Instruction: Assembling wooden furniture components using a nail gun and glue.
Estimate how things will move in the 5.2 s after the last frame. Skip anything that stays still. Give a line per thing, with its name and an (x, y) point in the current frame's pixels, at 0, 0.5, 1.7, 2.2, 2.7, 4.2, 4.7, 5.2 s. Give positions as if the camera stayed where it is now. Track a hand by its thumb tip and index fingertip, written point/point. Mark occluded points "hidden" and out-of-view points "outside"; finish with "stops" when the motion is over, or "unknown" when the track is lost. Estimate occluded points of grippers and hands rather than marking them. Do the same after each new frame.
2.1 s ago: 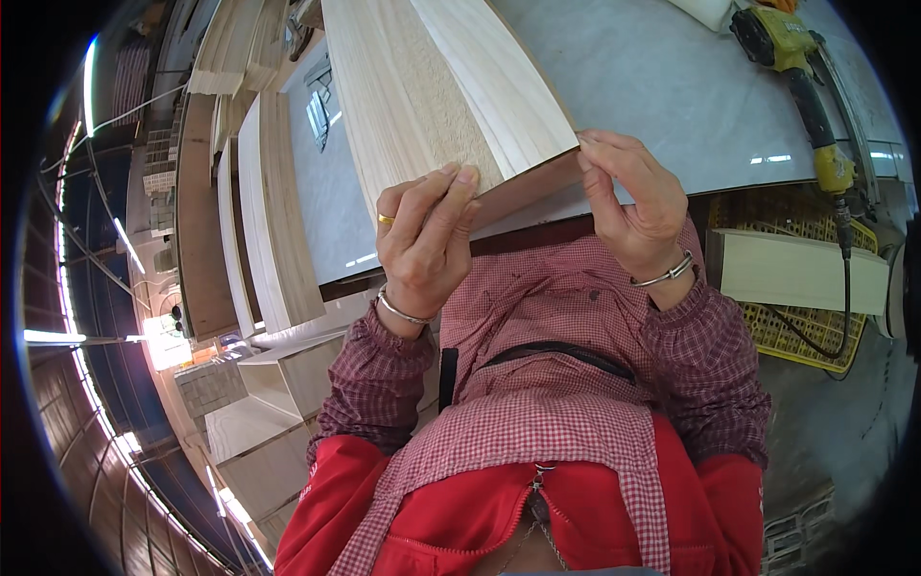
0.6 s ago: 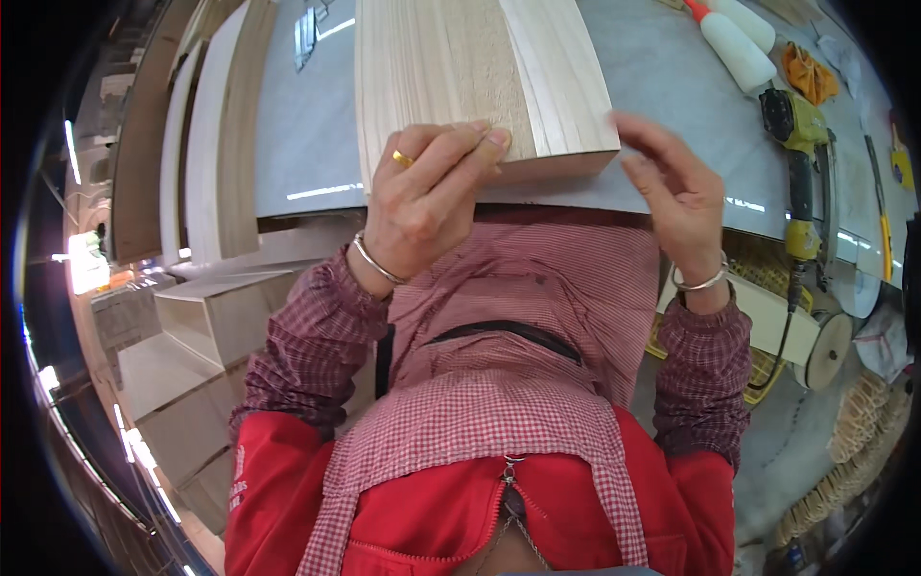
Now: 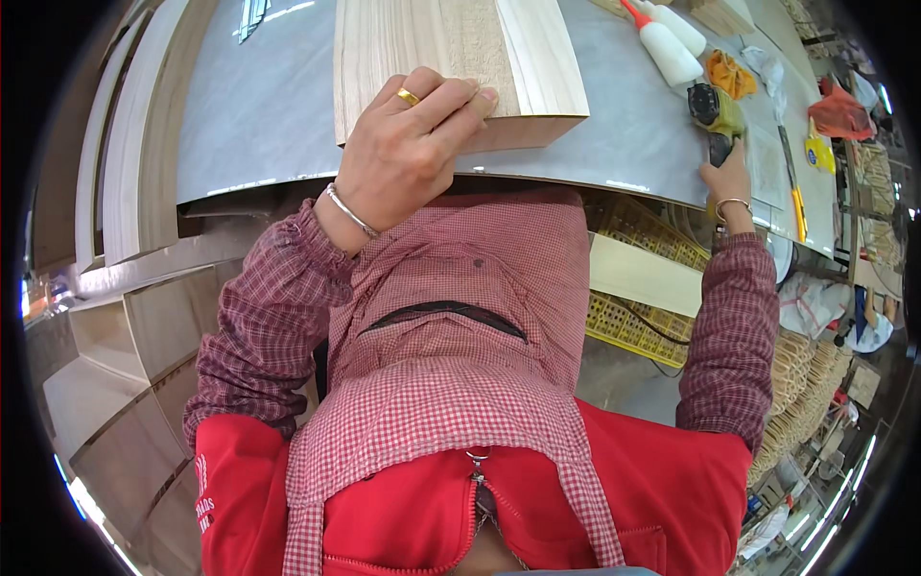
yellow pneumatic nail gun: (722, 132) (695, 169) (719, 170) hidden hidden (661, 145) (638, 135) (631, 145)
left hand: (464, 119)/(487, 97) (477, 105)/(499, 87) (477, 113)/(491, 99) (485, 110)/(493, 103) (481, 113)/(505, 96) (441, 117)/(431, 84) (452, 116)/(442, 83) (434, 129)/(427, 95)
right hand: (713, 163)/(729, 146) (678, 233)/(681, 202) (701, 224)/(691, 202) unknown

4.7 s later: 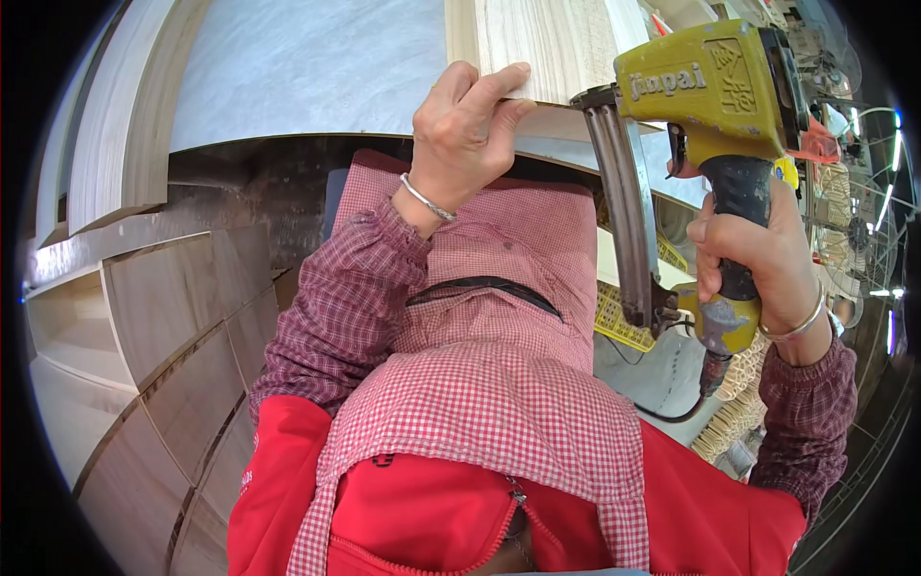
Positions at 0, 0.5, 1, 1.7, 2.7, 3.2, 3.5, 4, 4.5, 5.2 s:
open rectangular wooden frame: (547, 46) (542, 44) (535, 46) (538, 33) (537, 25) (548, 18) (554, 13) (546, 13) (535, 37) outside
yellow pneumatic nail gun: (715, 161) (711, 167) (712, 169) (719, 169) (724, 171) (708, 159) (706, 157) (699, 152) (758, 185) (718, 157)
left hand: (518, 103)/(526, 71) (500, 111)/(511, 78) (487, 96)/(505, 66) (491, 107)/(517, 78) (504, 105)/(524, 70) (521, 112)/(539, 73) (526, 113)/(544, 73) (503, 93)/(535, 70) (491, 111)/(492, 87) (417, 20)/(429, 1)
right hand: (702, 230)/(687, 200) (698, 233)/(685, 206) (699, 233)/(698, 222) (705, 235)/(688, 202) (710, 239)/(698, 210) (693, 238)/(689, 229) (691, 241)/(691, 235) (686, 236)/(683, 222) (742, 228)/(739, 214) (707, 188)/(716, 177)

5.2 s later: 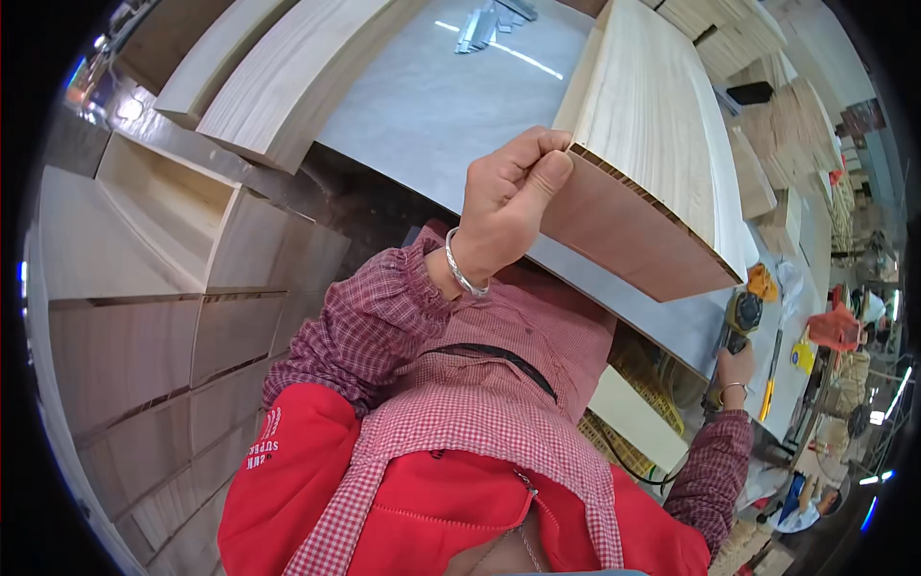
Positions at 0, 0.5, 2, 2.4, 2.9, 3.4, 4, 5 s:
open rectangular wooden frame: (655, 144) (640, 147) outside hidden hidden hidden outside hidden
yellow pneumatic nail gun: (741, 324) (705, 306) (711, 328) stops
left hand: (567, 164)/(577, 154) (527, 162)/(535, 151) unknown
right hand: (724, 350)/(735, 341) (693, 323)/(719, 312) (643, 108)/(661, 83) (838, 119)/(834, 105) unknown

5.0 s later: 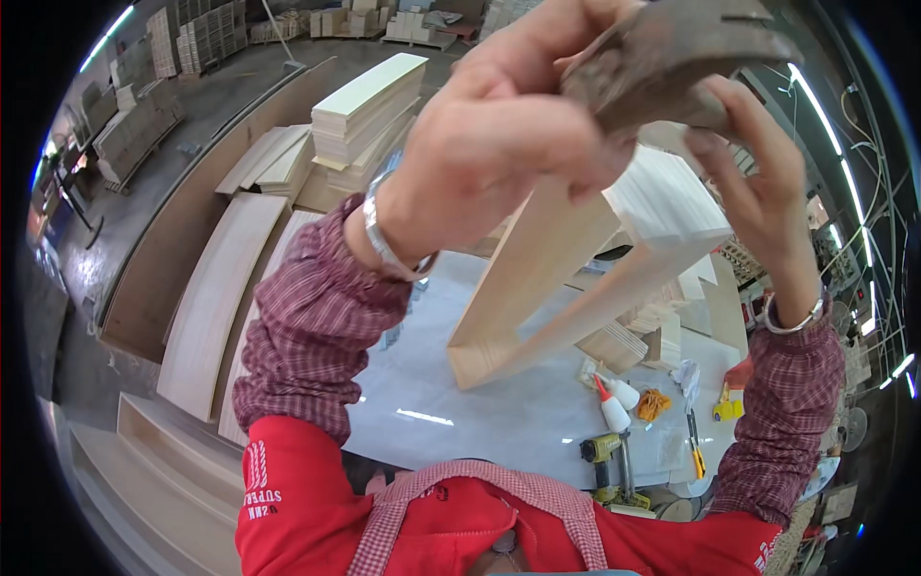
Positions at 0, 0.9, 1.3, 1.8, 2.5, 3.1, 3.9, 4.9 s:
open rectangular wooden frame: (583, 266) (607, 237) (606, 237) (606, 235) (582, 243) (608, 257) (555, 240) (343, 266)
claw hammer with wooden handle: (684, 72) (688, 102) (663, 124) (669, 111) (738, 165) (774, 240) (732, 317) (663, 350)
left hand: (604, 140)/(668, 51) (632, 284)/(651, 219) (628, 283)/(647, 222) (628, 284)/(645, 220) (580, 174)/(592, 131) (554, 158)/(578, 138) (486, 327)/(465, 297) (276, 205)/(272, 213)
right hand: (684, 145)/(680, 75) (701, 157)/(706, 147) (697, 163)/(701, 154) (697, 159)/(701, 152) (749, 205)/(748, 201) (773, 268)/(770, 267) (730, 338)/(726, 341) (666, 365)/(662, 373)

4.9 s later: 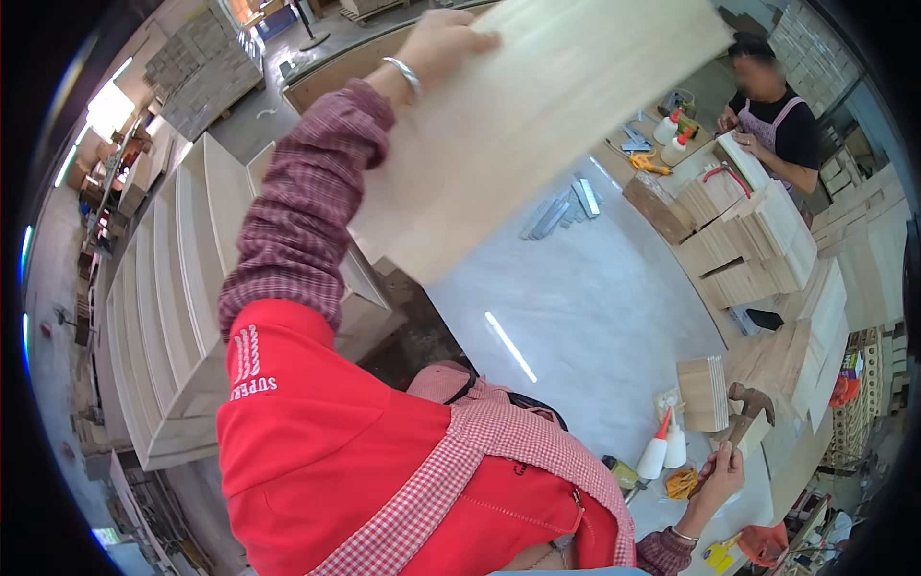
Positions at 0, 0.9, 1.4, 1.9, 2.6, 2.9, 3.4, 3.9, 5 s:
open rectangular wooden frame: (525, 122) (419, 103) (424, 109) (420, 114) (409, 106) (435, 90) (388, 117) stops
claw hammer with wooden handle: (741, 426) (671, 345) (655, 313) (632, 309) (639, 278) (662, 221) (650, 183) (659, 181) (613, 147)
left hand: (491, 43)/(485, 49) (376, 65)/(371, 72) (374, 72)/(367, 78) (373, 69)/(361, 84) (365, 64)/(355, 69) (430, 71)/(433, 57) (511, 208)/(520, 198) (526, 296)/(533, 291) (380, 197)/(363, 192)
right hand: (731, 443)/(722, 448) (663, 367)/(655, 380) (646, 337)/(643, 334) (625, 322)/(623, 317) (630, 292)/(628, 289) (654, 229)/(651, 230) (641, 186)/(639, 187) (663, 173)/(661, 172) (431, 259)/(430, 254)

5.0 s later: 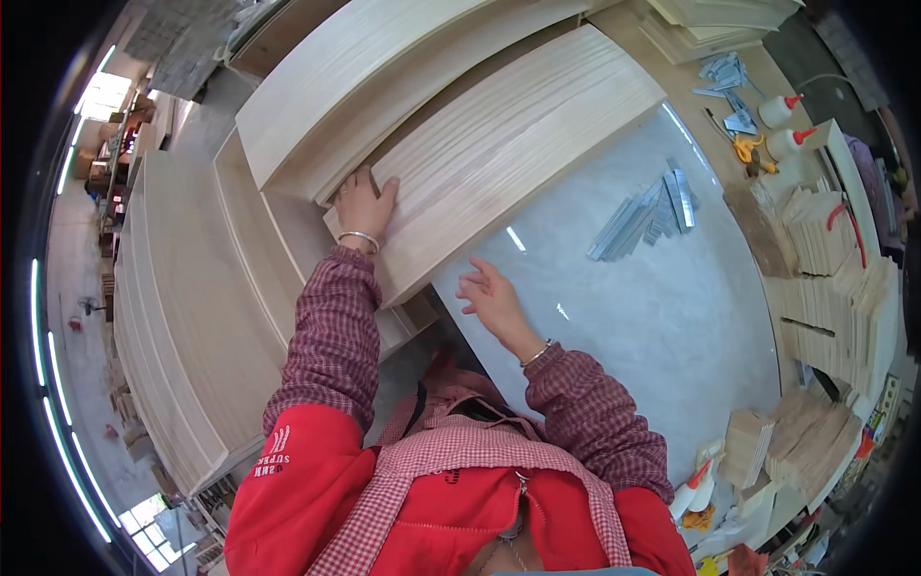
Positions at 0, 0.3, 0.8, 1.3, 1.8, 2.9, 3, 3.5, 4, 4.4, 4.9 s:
long striped wooden board: (482, 144) (490, 154) (565, 257) (623, 345) (653, 366) (686, 398) (686, 398) (686, 398) (686, 398) (618, 388) (610, 419)
small rectangular wooden panel: (740, 449) (740, 449) (740, 449) (740, 449) (740, 449) (740, 449) (740, 449) (746, 452) (672, 485) (612, 488) (570, 454)
left hand: (392, 181)/(368, 172) (399, 185)/(375, 179) (484, 282)/(460, 271) (547, 354)/(534, 330) (591, 347)/(582, 321) (679, 410)/(705, 384) (710, 422)/(733, 396) (737, 431)/(753, 404) (598, 353)/(602, 317) (589, 356)/(588, 323) (604, 372)/(609, 348)
right hand: (466, 283)/(465, 268) (448, 282)/(457, 256) (555, 366)/(572, 337) (586, 414)/(617, 395) (617, 407)/(641, 397) (728, 479)/(734, 475) (730, 477)/(737, 474) (736, 484)/(741, 482) (666, 527)/(666, 524) (619, 529)/(625, 523) (596, 487)/(607, 480)

